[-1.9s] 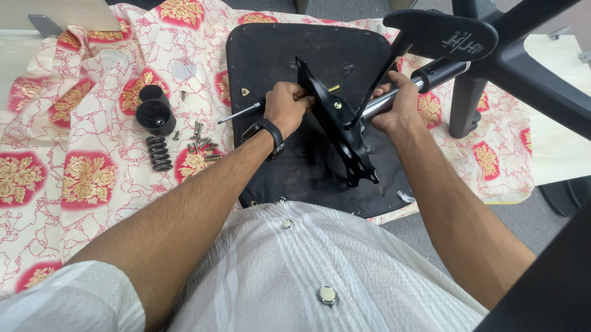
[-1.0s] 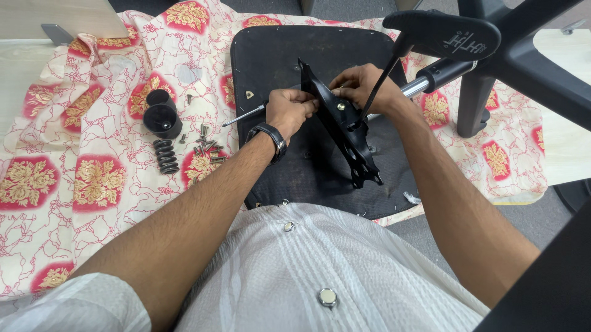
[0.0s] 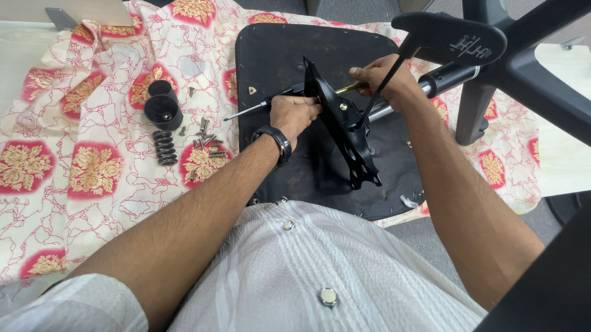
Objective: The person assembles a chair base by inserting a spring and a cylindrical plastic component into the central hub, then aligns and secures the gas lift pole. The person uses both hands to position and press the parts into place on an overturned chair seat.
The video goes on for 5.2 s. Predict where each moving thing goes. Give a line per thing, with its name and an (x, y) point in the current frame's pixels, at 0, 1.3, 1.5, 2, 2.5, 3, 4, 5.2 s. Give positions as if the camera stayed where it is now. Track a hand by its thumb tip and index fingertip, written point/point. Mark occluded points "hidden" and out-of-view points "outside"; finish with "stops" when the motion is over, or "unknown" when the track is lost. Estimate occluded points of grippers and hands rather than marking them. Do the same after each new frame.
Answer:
chair base with gas lift and black tilt mechanism: (401, 100) (411, 95) (412, 94) (410, 93) (408, 96) stops
long brass bolt: (345, 89) (348, 86) (349, 86) (347, 88) (350, 82) (349, 80) stops
right hand: (354, 71)/(359, 80) (356, 71)/(359, 77) (357, 70)/(361, 77) (348, 83)/(357, 77) (346, 81)/(355, 78) (334, 86)/(355, 72) (337, 82)/(353, 70) (338, 82)/(353, 71)

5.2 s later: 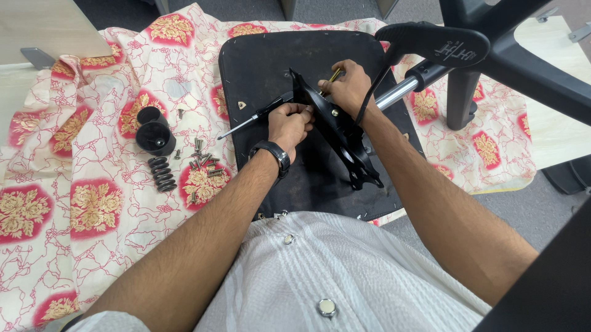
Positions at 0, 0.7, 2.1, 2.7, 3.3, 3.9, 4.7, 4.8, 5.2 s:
right hand: (322, 84)/(335, 72) (322, 83)/(334, 72) (332, 79)/(336, 73) (335, 78)/(336, 73) (336, 79)/(337, 73) (332, 79)/(336, 73) (326, 82)/(336, 73) stops

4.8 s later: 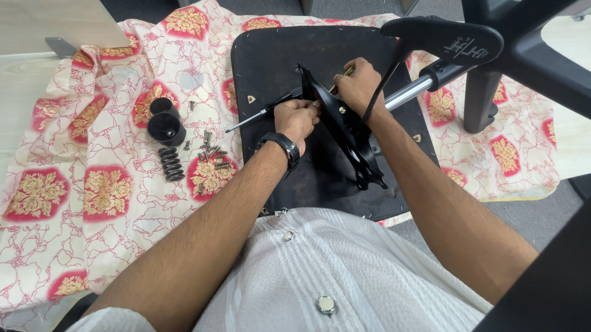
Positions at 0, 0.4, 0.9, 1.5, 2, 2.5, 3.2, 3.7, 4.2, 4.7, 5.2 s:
chair base with gas lift and black tilt mechanism: (404, 94) (402, 95) (403, 96) (401, 97) (398, 98) (398, 97) (407, 60) (373, 66) (360, 81) (344, 81) (349, 78)
long brass bolt: (342, 79) (339, 81) (339, 80) (342, 78) (342, 83) (343, 84) (353, 58) (324, 91) (309, 114) (315, 113) (318, 114)
left hand: (318, 103)/(319, 106) (310, 101)/(317, 108) (295, 73)/(311, 100) (329, 87)/(316, 99) (323, 87)/(321, 101) (326, 88)/(323, 99) (323, 75)/(329, 77) (315, 109)/(299, 122) (308, 138)/(283, 141) (302, 138)/(280, 142) (302, 137)/(286, 144)
right hand: (339, 78)/(349, 70) (338, 75)/(348, 67) (337, 74)/(349, 68) (337, 76)/(350, 70) (429, 100)/(441, 97) (462, 36)/(437, 55) unknown

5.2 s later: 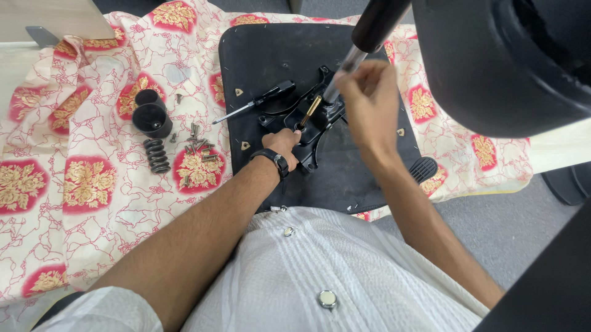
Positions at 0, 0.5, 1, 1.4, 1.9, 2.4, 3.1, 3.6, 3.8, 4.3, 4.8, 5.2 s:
long brass bolt: (312, 109) (310, 107) (307, 109) (310, 109) (309, 114) (315, 113) (308, 114) (305, 114) (301, 117) (298, 124) stops
left hand: (297, 131)/(279, 139) (297, 129)/(279, 139) (297, 132)/(284, 137) (300, 133)/(284, 139) (294, 130)/(285, 139) (312, 118)/(311, 113) (308, 120)/(304, 116) (304, 129)/(306, 117) (293, 127)/(300, 107) (275, 124)/(279, 114) (208, 129)/(200, 123) (159, 158)/(136, 159)
right hand: (336, 79)/(354, 72) outside/(457, 12) (539, 29)/(552, 46) (363, 47)/(388, 39) (355, 21)/(365, 20) (353, 22)/(366, 20) (345, 15)/(364, 10) (336, 99)/(358, 89) (335, 108)/(351, 96) (306, 137)/(315, 114) (295, 144)/(309, 116) (295, 146)/(308, 120)

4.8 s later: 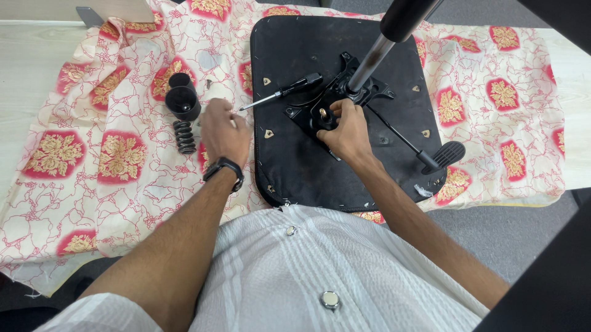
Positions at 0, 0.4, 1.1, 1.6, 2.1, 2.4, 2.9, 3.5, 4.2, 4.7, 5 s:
long brass bolt: (323, 114) (323, 114) (323, 114) (325, 115) (326, 116) (332, 105) (335, 104) (339, 104) stops
black coil spring: (185, 136) (181, 133) (217, 127) (313, 89) (359, 85) (364, 86) (348, 87) (337, 109) stops
left hand: (236, 115)/(228, 109) (188, 142)/(167, 142) (221, 130)/(214, 139) (315, 101)/(307, 89) (325, 127)/(322, 104) (331, 113)/(333, 107) (333, 108)/(335, 105) (322, 119)/(330, 103) (341, 105)/(342, 98) stops
right hand: (319, 135)/(334, 108) (319, 137)/(333, 112) (350, 113)/(354, 99) (312, 93)/(314, 93) (360, 79)/(363, 73) (361, 86)/(366, 74) (343, 95)/(348, 77) (331, 119)/(336, 101) (329, 121)/(335, 100) (327, 120)/(334, 102) (328, 121)/(341, 95)

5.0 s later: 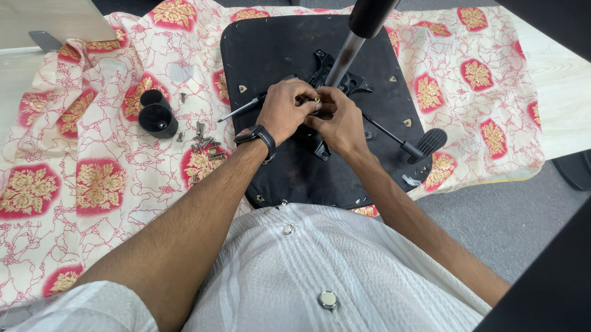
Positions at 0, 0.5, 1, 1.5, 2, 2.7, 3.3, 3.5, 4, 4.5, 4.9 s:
small black plastic sleeve: (152, 100) (152, 100) (152, 100) (148, 92) (214, 56) (310, 78) (353, 90) (354, 99) (354, 101) stops
left hand: (319, 104)/(317, 99) (321, 107)/(318, 98) (238, 91)/(233, 86) (186, 108)/(171, 105) (211, 59)/(208, 52) (286, 77)/(289, 69) (280, 105)/(276, 90) (280, 118)/(274, 95) (274, 97)/(270, 97) (298, 85)/(303, 88) (306, 92)/(312, 92)
right hand: (305, 120)/(316, 93) (307, 120)/(318, 95) (306, 125)/(316, 97) (305, 127)/(318, 97) (306, 123)/(324, 88) (303, 107)/(328, 61) (334, 90)/(351, 68) (340, 96)/(354, 85) (338, 102)/(353, 89) (333, 110)/(347, 96) (334, 111)/(342, 93)

